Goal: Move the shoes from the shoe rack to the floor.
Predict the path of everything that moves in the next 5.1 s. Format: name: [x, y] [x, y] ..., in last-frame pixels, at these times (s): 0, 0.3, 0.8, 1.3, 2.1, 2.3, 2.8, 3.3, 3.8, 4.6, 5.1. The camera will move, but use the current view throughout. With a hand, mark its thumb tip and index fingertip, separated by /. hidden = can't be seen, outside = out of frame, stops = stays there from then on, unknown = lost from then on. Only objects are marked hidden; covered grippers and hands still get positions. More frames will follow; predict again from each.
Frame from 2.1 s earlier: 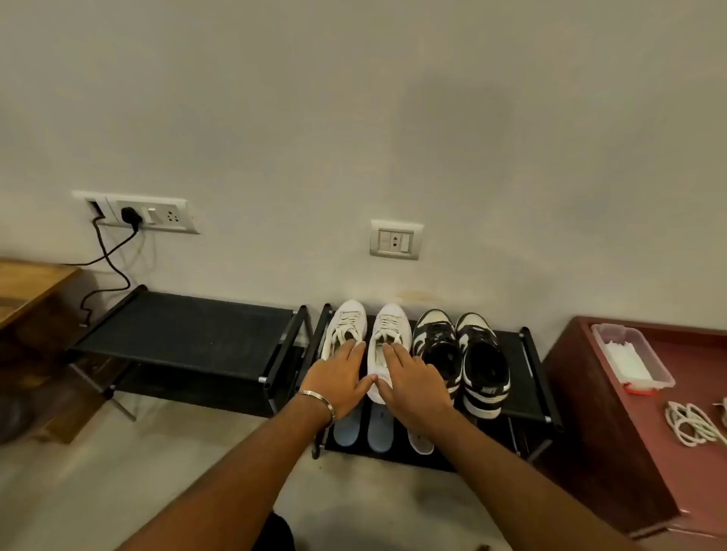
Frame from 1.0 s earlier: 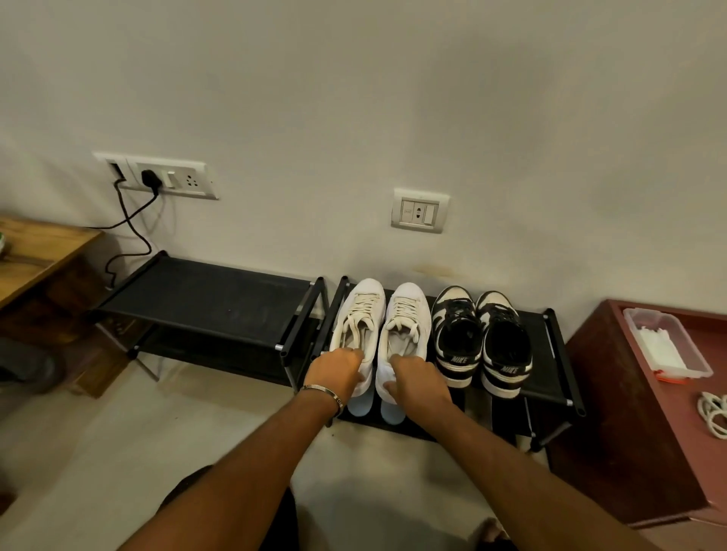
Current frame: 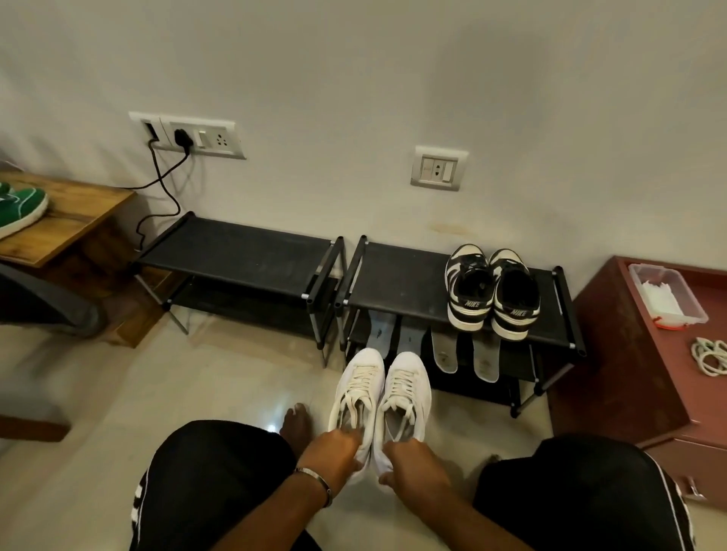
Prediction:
white sneaker: [357, 406] [355, 413] [366, 386] [371, 374] [367, 385] [367, 394] [390, 391] stops
black and white sneaker: [468, 286] [468, 286] [468, 286] [468, 286] [468, 286] [468, 286] [468, 286] [468, 275] [465, 282] [461, 324] [449, 386]
black and white sneaker: [513, 293] [513, 293] [513, 293] [513, 293] [513, 293] [513, 293] [513, 293] [514, 285] [510, 290] [512, 335] [503, 400]
left hand: [358, 459]/[356, 441] [357, 469]/[353, 452] [363, 429]/[363, 416] [362, 412]/[370, 398] [371, 442]/[368, 430] [378, 447]/[376, 430] [413, 381]/[415, 371] [476, 314]/[483, 296] [480, 309]/[473, 302] [467, 363]/[467, 361] [456, 444]/[454, 436]
right hand: [380, 475]/[386, 461] [384, 484]/[387, 474] [391, 446]/[394, 440] [397, 416]/[394, 410] [388, 439]/[386, 432] [388, 425]/[387, 411] [416, 391]/[417, 375] [484, 322]/[485, 305] [507, 318]/[507, 310] [512, 380]/[510, 382] [493, 463]/[494, 470]

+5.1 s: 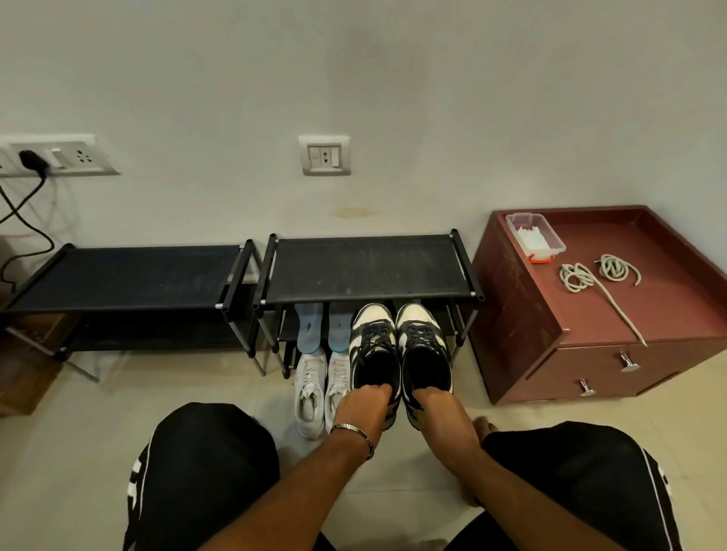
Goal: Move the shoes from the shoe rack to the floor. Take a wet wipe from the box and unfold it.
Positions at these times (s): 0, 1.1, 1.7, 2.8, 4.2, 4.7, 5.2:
black and white sneaker: [375, 356] [367, 399] [377, 382] stops
black and white sneaker: [424, 354] [406, 397] [413, 382] stops
left hand: [382, 402]/[380, 397] [374, 421]/[373, 416] [383, 390]/[384, 386] [390, 406]/[390, 395] [478, 277]/[482, 251] [513, 249]/[517, 229] [509, 236]/[525, 227]
right hand: [418, 410]/[419, 415] [405, 419]/[400, 418] [412, 397]/[403, 391] [405, 401]/[400, 392] [517, 280]/[518, 264] [543, 252]/[544, 246] [548, 250]/[537, 239]

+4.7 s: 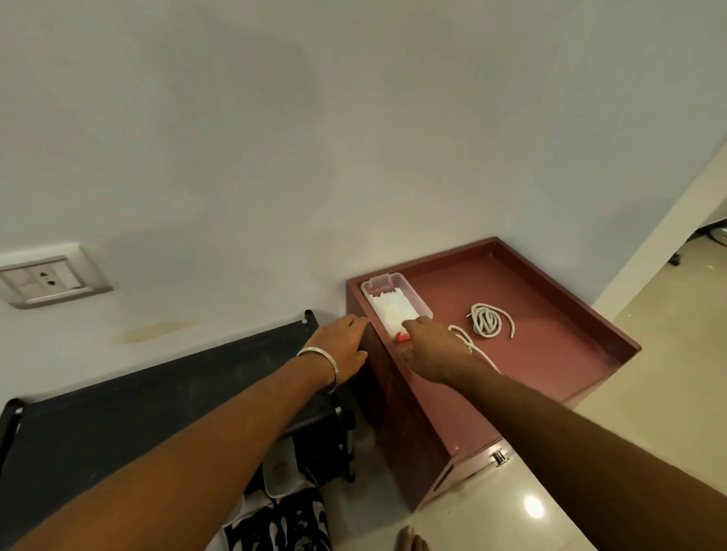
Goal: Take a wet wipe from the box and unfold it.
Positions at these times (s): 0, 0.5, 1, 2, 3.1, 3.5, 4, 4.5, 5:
white wet wipe: [393, 309] [393, 309] [391, 305] [396, 304] [386, 286] [315, 318] [196, 391] [179, 430] [137, 441]
left hand: [367, 347]/[368, 315] [366, 316]/[383, 297] [369, 321]/[383, 301] [383, 301]/[388, 300] [373, 281]/[377, 271] [309, 296]/[299, 290] [177, 392]/[181, 394] [158, 421]/[161, 419] [76, 422]/[117, 418]
right hand: [404, 343]/[405, 330] [414, 323]/[400, 309] [403, 327]/[399, 324] [402, 327]/[386, 321] [383, 299]/[400, 273] [305, 324]/[311, 316] [192, 403]/[195, 402] [167, 410]/[161, 409] [135, 413]/[128, 421]

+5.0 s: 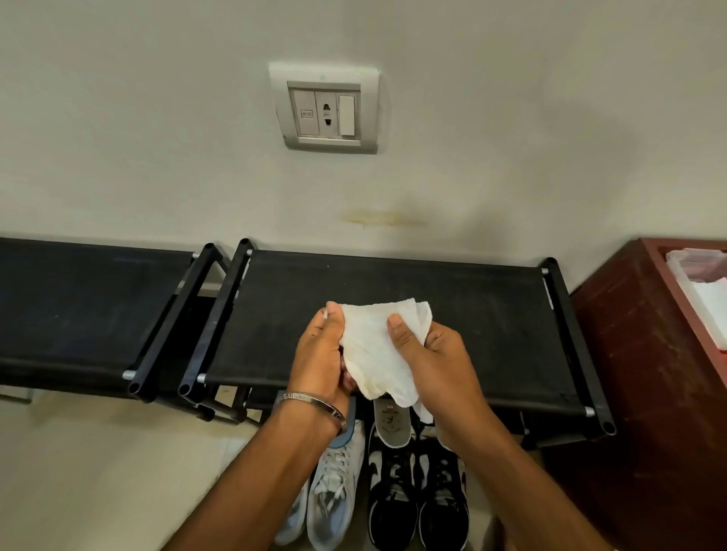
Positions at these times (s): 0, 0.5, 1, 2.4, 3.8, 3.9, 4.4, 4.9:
white wet wipe: [381, 347] [389, 341] [406, 330] [381, 368] [395, 346] [390, 336] [399, 336] [394, 342]
left hand: [331, 298]/[360, 309] [361, 310]/[363, 326] [388, 335]/[390, 319] [388, 342]/[390, 335] [385, 347]/[387, 326] [381, 345]/[381, 321] [387, 352]/[387, 328] [368, 351]/[366, 329]
right hand: [396, 318]/[383, 322] [402, 319]/[392, 314] [422, 339]/[414, 322] [405, 358]/[400, 319] [426, 335]/[406, 317] [416, 322]/[411, 303] [400, 336]/[404, 320] [395, 336]/[394, 329]

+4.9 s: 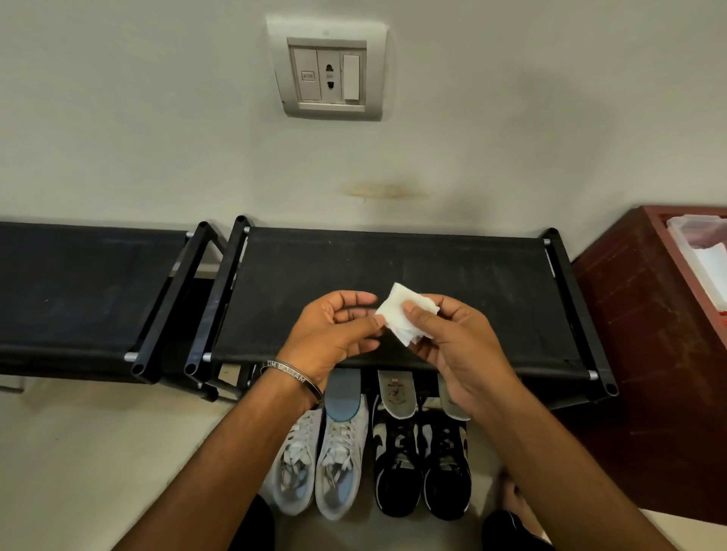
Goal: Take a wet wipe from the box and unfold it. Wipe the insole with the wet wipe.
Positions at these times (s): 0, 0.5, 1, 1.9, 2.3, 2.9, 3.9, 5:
white wet wipe: [406, 312] [364, 374] [331, 416] [337, 429] [367, 480] [387, 428] [374, 317] [361, 313]
blue-grey foam insole: hidden hidden [294, 382] [278, 402] [278, 506] [339, 486] [345, 404] [331, 434]
left hand: [380, 322]/[376, 300] [292, 394]/[306, 394] [276, 378]/[274, 375] [272, 421]/[278, 409] outside/[284, 512] [332, 408]/[365, 404] [350, 316]/[404, 339] [356, 321]/[402, 349]
right hand: [407, 306]/[405, 299] [361, 370]/[358, 365] [331, 409]/[328, 403] [340, 425]/[331, 418] [371, 474]/[359, 467] [385, 424]/[369, 416] [390, 329]/[383, 309] [377, 330]/[368, 316]

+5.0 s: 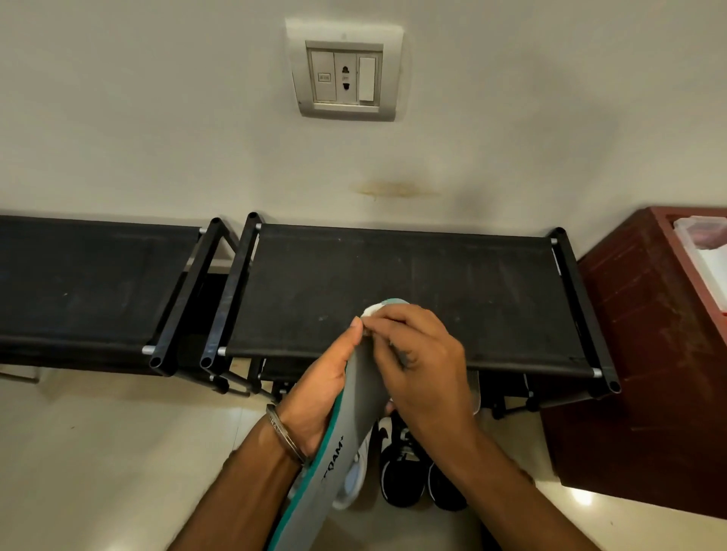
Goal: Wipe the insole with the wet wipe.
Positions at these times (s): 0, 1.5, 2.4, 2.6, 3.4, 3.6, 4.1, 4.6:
white wet wipe: [373, 310] [397, 315] [356, 332] [393, 313] [395, 314] [368, 340] [362, 334] [380, 321]
blue-grey foam insole: [344, 426] [343, 416] [341, 421] [347, 418] [344, 416] [340, 412] [343, 405] [345, 401]
left hand: [369, 319]/[413, 346] [343, 311]/[396, 330] [355, 318]/[397, 330] [353, 320]/[397, 333] [348, 316]/[396, 329] [342, 312]/[392, 327] [345, 313]/[399, 325] [341, 310]/[392, 323]
right hand: [389, 327]/[379, 313] [391, 342]/[384, 329] [370, 345]/[361, 331] [392, 332]/[384, 319] [393, 337]/[384, 325] [380, 357]/[368, 345] [383, 345]/[374, 331] [388, 341]/[379, 327]

